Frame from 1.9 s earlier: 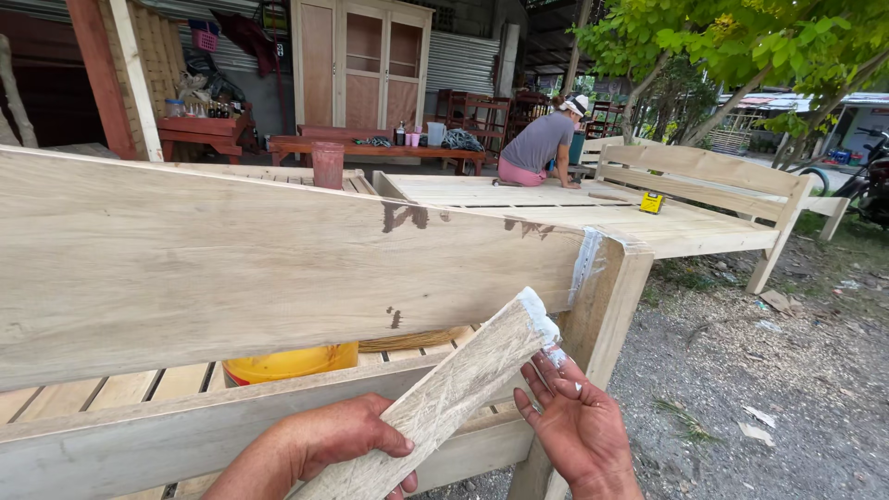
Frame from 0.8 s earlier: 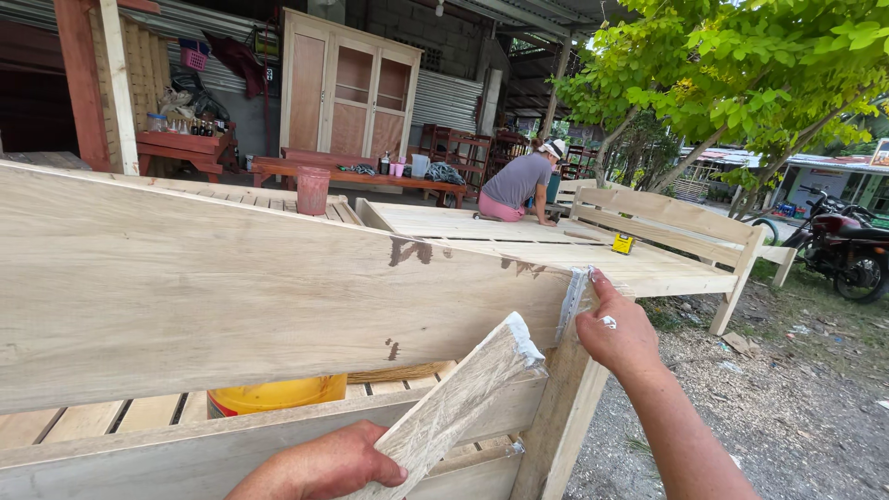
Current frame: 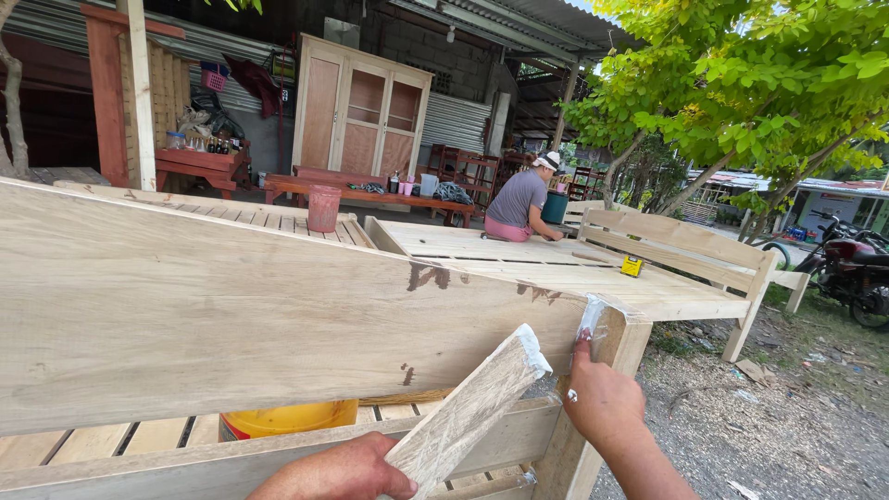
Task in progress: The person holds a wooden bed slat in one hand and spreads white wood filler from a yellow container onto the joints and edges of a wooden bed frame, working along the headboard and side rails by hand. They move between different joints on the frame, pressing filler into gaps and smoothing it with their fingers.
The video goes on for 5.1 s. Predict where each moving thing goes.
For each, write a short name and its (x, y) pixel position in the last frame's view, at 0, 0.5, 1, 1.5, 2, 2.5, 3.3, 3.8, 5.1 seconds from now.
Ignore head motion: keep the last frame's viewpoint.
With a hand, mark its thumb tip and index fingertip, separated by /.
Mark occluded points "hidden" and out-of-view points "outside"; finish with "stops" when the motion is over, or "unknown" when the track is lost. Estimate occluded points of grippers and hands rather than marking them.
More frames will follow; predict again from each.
wooden slat with white filler on its tip: (444, 432) (422, 429) (423, 431) (429, 445) (424, 452) (413, 459) (385, 475) (367, 499) (334, 498)
left hand: (407, 486)/(420, 470) (382, 483)/(387, 462) (391, 483)/(395, 465) (400, 497)/(408, 483) outside/(407, 495) outside outside outside outside
right hand: (584, 386)/(592, 332) (576, 335)/(594, 294) (556, 362)/(578, 302) (545, 425)/(565, 361) (547, 414)/(567, 357) (539, 385)/(564, 324) (504, 452)/(539, 385) (495, 451)/(526, 392) (459, 467)/(489, 406)

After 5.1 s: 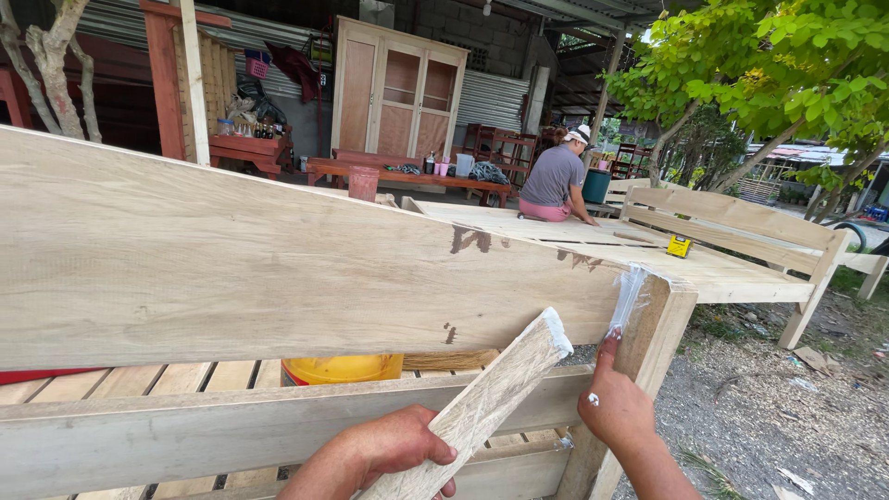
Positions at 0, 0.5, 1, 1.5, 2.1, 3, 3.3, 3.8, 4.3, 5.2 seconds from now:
wooden slat with white filler on its tip: (471, 414) (467, 447) (471, 458) (452, 449) (436, 446) (440, 447) (442, 453) (447, 457) (423, 472) (428, 482)
left hand: (452, 454)/(461, 450) (447, 489)/(456, 480) (451, 496)/(457, 488) (434, 486)/(441, 477) (418, 483)/(422, 479) (423, 478)/(429, 474) (426, 484)/(431, 482) (432, 490)/(438, 485) outside/(413, 496) outside
right hand: (597, 392)/(627, 330) (587, 453)/(579, 398) (591, 467)/(599, 408) (580, 442)/(594, 385) (564, 437)/(584, 398) (548, 459)/(569, 409) (551, 454)/(574, 398) (554, 442)/(586, 386) (532, 477)/(558, 434) (532, 455)/(569, 404)

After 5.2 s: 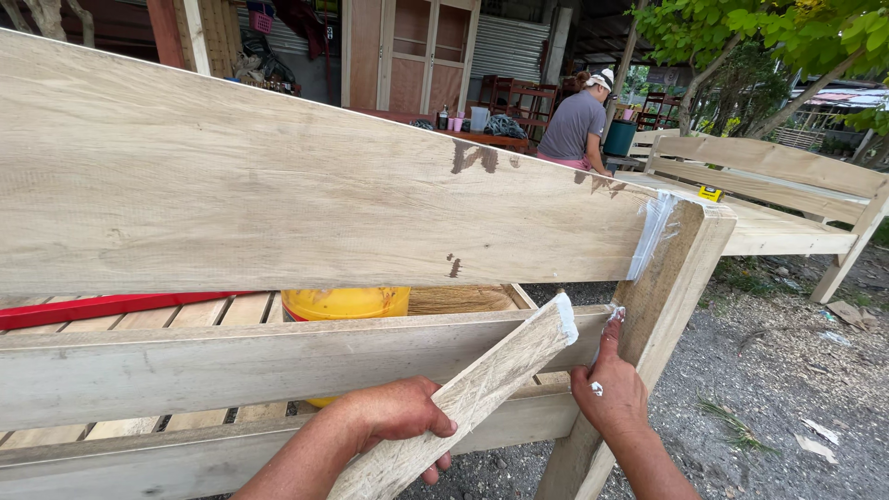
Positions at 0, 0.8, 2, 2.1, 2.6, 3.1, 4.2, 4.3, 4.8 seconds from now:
wooden slat with white filler on its tip: (468, 396) (467, 405) (446, 405) (448, 405) (457, 400) (460, 403) (431, 429) (428, 432) (372, 428)
left hand: (452, 427)/(457, 422) (451, 436)/(455, 428) (429, 435)/(430, 429) (431, 436)/(432, 431) (440, 431)/(442, 429) (447, 436)/(448, 433) (410, 463)/(416, 456) (407, 466)/(413, 458) (343, 465)/(352, 458)
right hand: (583, 372)/(628, 317) (570, 421)/(595, 375) (561, 377)/(601, 329) (576, 384)/(601, 332) (585, 382)/(611, 335) (609, 361)/(620, 312) (577, 400)/(599, 357) (569, 405)/(597, 350) (519, 402)/(563, 348)

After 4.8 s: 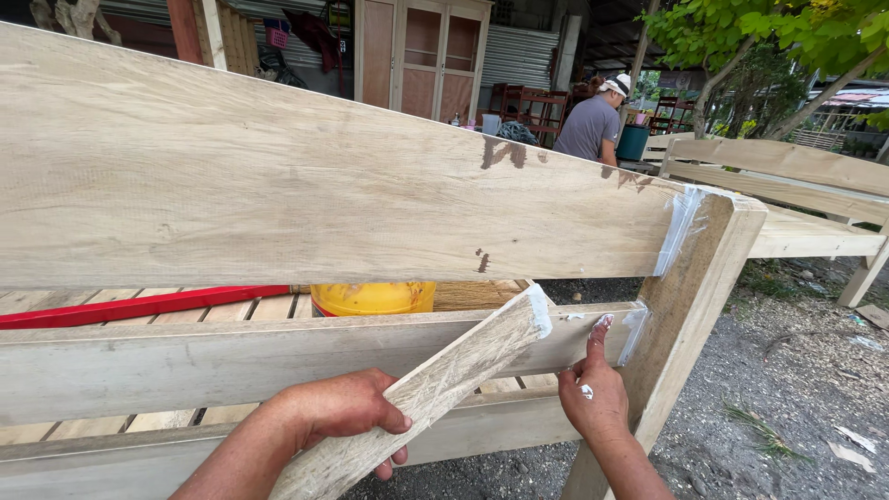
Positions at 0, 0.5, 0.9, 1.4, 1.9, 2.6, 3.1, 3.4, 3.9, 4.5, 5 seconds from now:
wooden slat with white filler on its tip: (431, 389) (408, 382) (406, 378) (403, 380) (404, 383) (386, 385) (388, 383) (388, 383) (387, 388) stops
left hand: (408, 422)/(412, 419) (388, 410)/(396, 411) (385, 408)/(392, 408) (381, 408)/(389, 410) (384, 409)/(394, 411) (366, 412)/(375, 412) (365, 412)/(374, 412) (365, 411)/(374, 411) (364, 417)/(373, 418) stops
right hand: (568, 373)/(610, 319) (550, 367)/(581, 315) (547, 364)/(571, 313) (548, 370)/(558, 321) (535, 375)/(549, 336) (508, 379)/(530, 327) (546, 390)/(576, 338) (539, 375)/(571, 328) (558, 384)/(564, 351) (546, 386)/(575, 339) (544, 387)/(550, 339)

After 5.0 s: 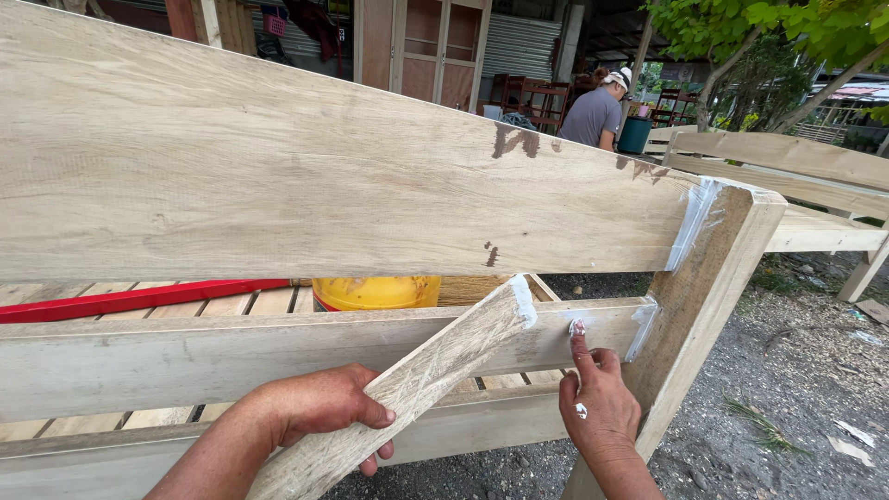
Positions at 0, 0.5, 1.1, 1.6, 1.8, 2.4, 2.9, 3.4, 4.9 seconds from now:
wooden slat with white filler on its tip: (413, 383) (386, 379) (322, 389) (403, 427) (430, 431) (459, 439) (446, 437) (453, 430) (451, 426)
left hand: (391, 414)/(398, 413) (363, 413)/(376, 414) (291, 435)/(314, 431) (373, 469)/(386, 462) (400, 471)/(410, 464) (437, 478)/(445, 469) (422, 477)/(431, 470) (428, 468)/(432, 462) (428, 460)/(430, 461)
right hand: (572, 380)/(577, 330) (533, 372)/(570, 309) (521, 385)/(566, 321) (541, 432)/(550, 381) (552, 445)/(554, 394) (584, 453)/(591, 391) (660, 424)/(667, 375) (629, 422)/(656, 366) (612, 443)/(634, 385)

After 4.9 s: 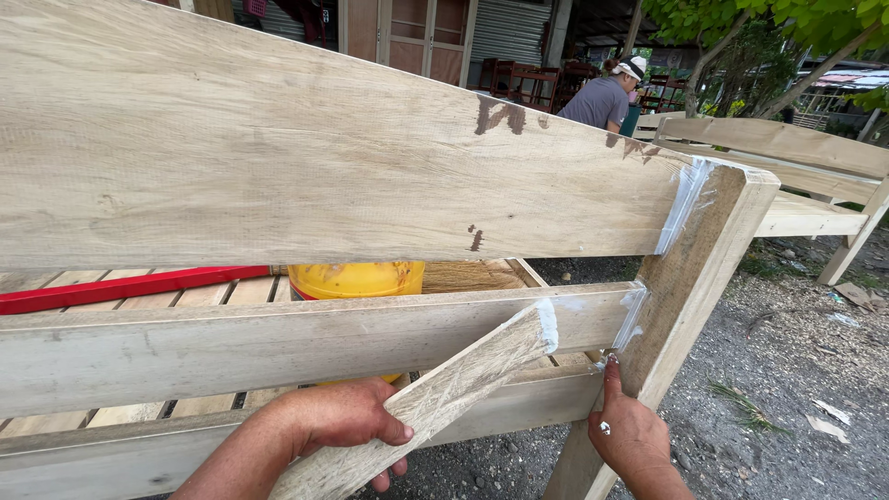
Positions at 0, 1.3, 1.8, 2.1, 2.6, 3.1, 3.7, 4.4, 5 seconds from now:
wooden slat with white filler on its tip: (433, 399) (437, 405) (439, 407) (450, 418) (458, 433) (471, 438) (463, 443) (456, 438) (446, 436)
left hand: (409, 433)/(413, 435) (409, 444)/(415, 444) (412, 445)/(417, 444) (421, 456)/(425, 446) (431, 474)/(436, 470) (444, 480)/(451, 474) (438, 481)/(443, 473) (428, 481)/(433, 476) (417, 476)/(425, 468)
right hand: (598, 415)/(621, 357) (620, 430)/(608, 374) (614, 425)/(610, 372) (606, 415)/(607, 384) (600, 434)/(580, 391) (611, 437)/(596, 388) (636, 429)/(619, 392) (633, 436)/(622, 368) (627, 442)/(605, 377)

